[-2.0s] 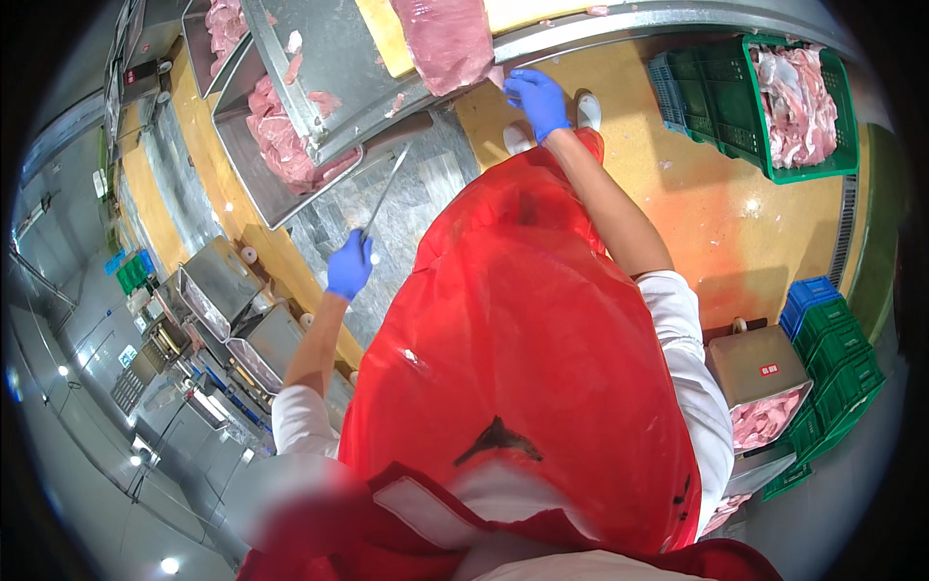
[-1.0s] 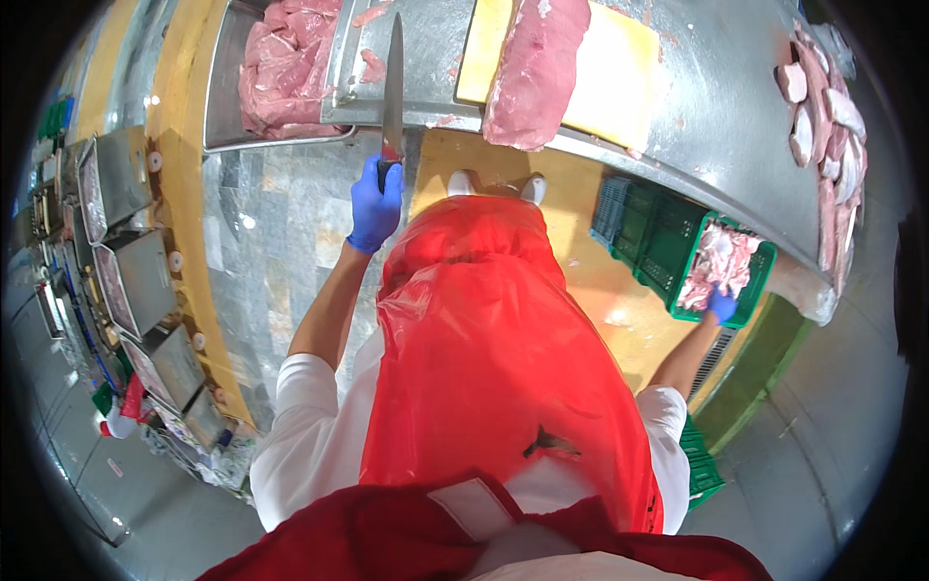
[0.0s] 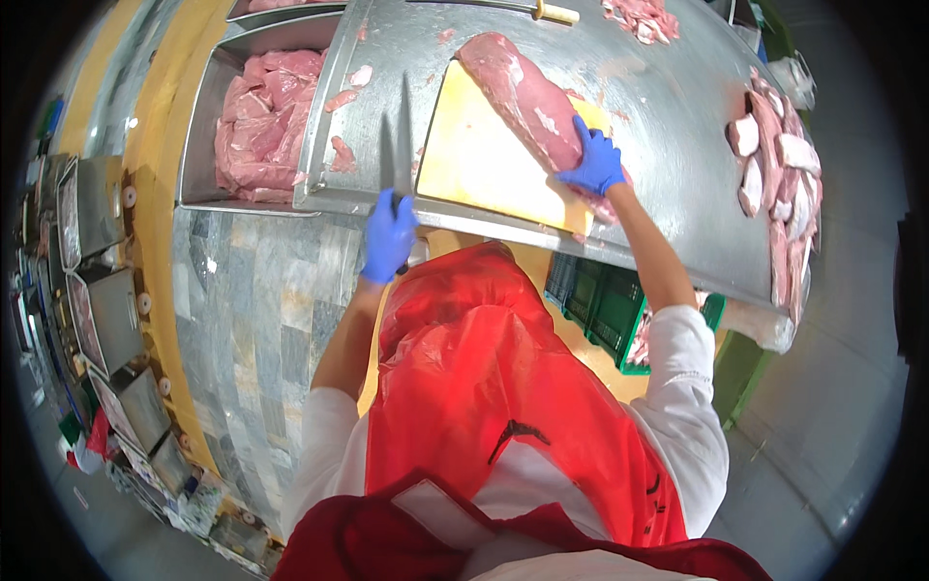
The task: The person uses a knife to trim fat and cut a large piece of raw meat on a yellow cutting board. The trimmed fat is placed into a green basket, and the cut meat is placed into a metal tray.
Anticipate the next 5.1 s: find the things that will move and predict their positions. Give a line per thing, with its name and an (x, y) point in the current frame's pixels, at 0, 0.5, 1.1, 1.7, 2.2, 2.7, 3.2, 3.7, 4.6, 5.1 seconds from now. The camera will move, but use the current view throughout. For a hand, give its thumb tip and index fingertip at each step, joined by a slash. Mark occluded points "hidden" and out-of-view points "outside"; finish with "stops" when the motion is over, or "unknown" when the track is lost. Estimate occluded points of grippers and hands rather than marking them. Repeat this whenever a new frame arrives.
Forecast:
long knife with black handle: (404, 153) (483, 61) (500, 173) (509, 70) (485, 190) (487, 54) (484, 47) (438, 278) (399, 113) (491, 51)
large raw pork loin: (534, 109) (534, 116) (533, 125) (533, 125) (533, 125) (533, 125) (533, 125) (533, 125) (539, 122) (534, 128)
left hand: (407, 200)/(403, 199) (491, 86)/(473, 58) (504, 229)/(492, 176) (530, 93)/(505, 63) (496, 248)/(481, 196) (488, 83)/(477, 58) (485, 75)/(477, 47) (449, 307)/(430, 274) (417, 160)/(393, 130) (503, 85)/(484, 58)
right hand: (561, 177)/(578, 116) (521, 135)/(530, 84) (518, 125)/(524, 87) (517, 133)/(520, 90) (517, 128)/(524, 89) (518, 127)/(526, 88) (520, 127)/(529, 87) (514, 120)/(521, 82) (503, 51)/(504, 51) (493, 59)/(504, 64)

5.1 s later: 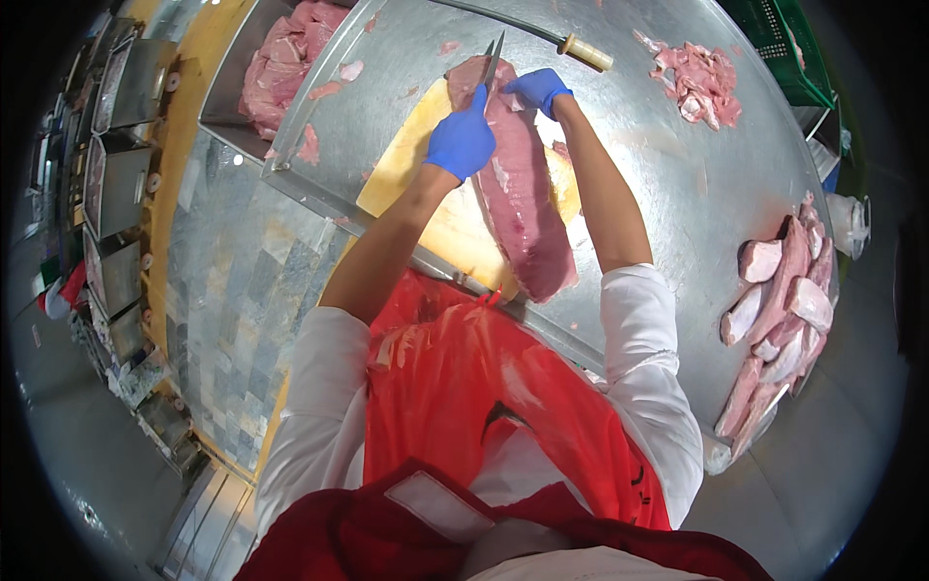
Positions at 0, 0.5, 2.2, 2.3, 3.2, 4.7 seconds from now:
long knife with black handle: (486, 84) (477, 144) (513, 150) (514, 152) (439, 119) (515, 245)
left hand: (482, 125)/(479, 88) (462, 188)/(470, 147) (473, 151)/(472, 150) (478, 152)/(475, 151) (397, 160)/(398, 168) (472, 245)/(467, 246)
right hand: (501, 89)/(513, 97) (507, 83)/(518, 94) (516, 278)/(536, 273) (513, 264)/(532, 258) (510, 173)/(515, 166) (574, 288)/(577, 285)

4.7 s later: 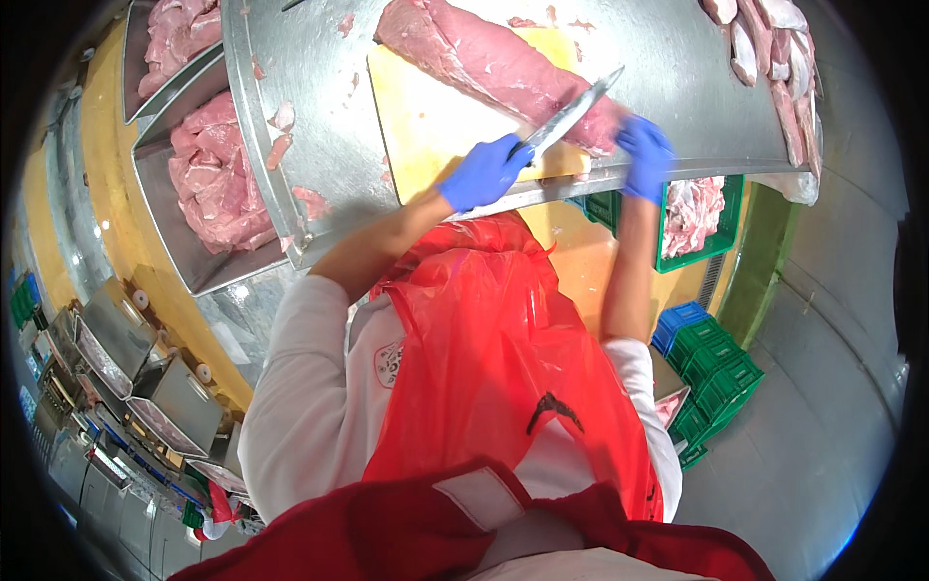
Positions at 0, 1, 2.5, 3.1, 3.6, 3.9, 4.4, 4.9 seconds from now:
long knife with black handle: (559, 123) (459, 137) (450, 110) (466, 99) (286, 3) (451, 126) (488, 108) (322, 29)
left hand: (527, 151)/(520, 157) (432, 172)/(432, 152) (396, 102)/(431, 92) (433, 91)/(467, 88) (244, 27)/(256, 3) (416, 143)/(414, 121) (449, 112)/(470, 101) (277, 45)/(287, 28)
right hand: (632, 121)/(629, 117) (573, 128)/(578, 73) (588, 92)/(589, 89) (590, 93)/(590, 88) (588, 92)/(594, 91) (590, 93)/(599, 94) (590, 93)/(598, 93) (573, 97)/(591, 89)

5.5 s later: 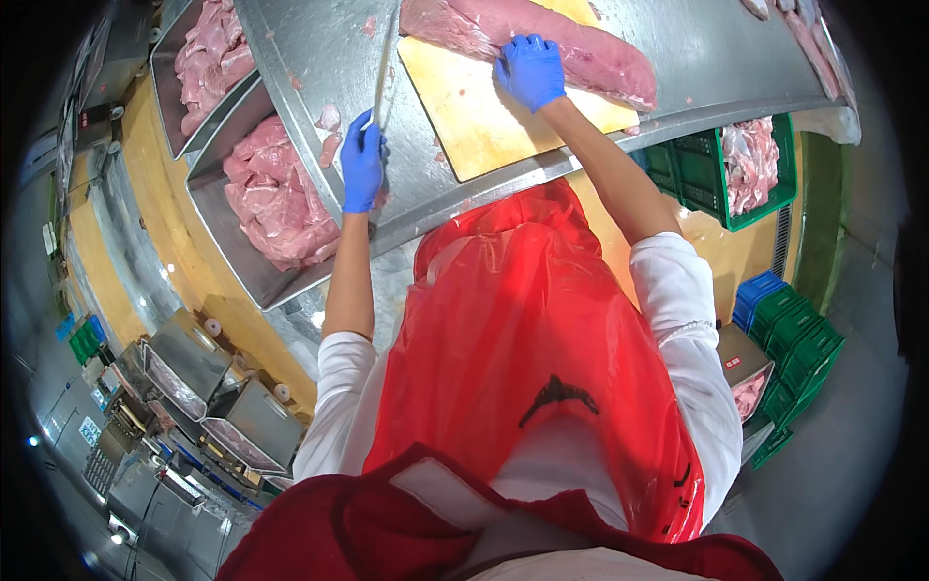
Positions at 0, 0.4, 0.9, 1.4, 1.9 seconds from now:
long knife with black handle: (380, 87) (472, 43) (525, 58) (320, 53) (455, 49)
left hand: (375, 126)/(376, 114) (439, 54)/(442, 42) (490, 52)/(502, 45) (291, 58)/(295, 49) (423, 58)/(418, 54)
right hand: (509, 60)/(507, 52) (501, 89)/(506, 56) (491, 110)/(507, 76) (501, 120)/(504, 90) (494, 98)/(494, 72)

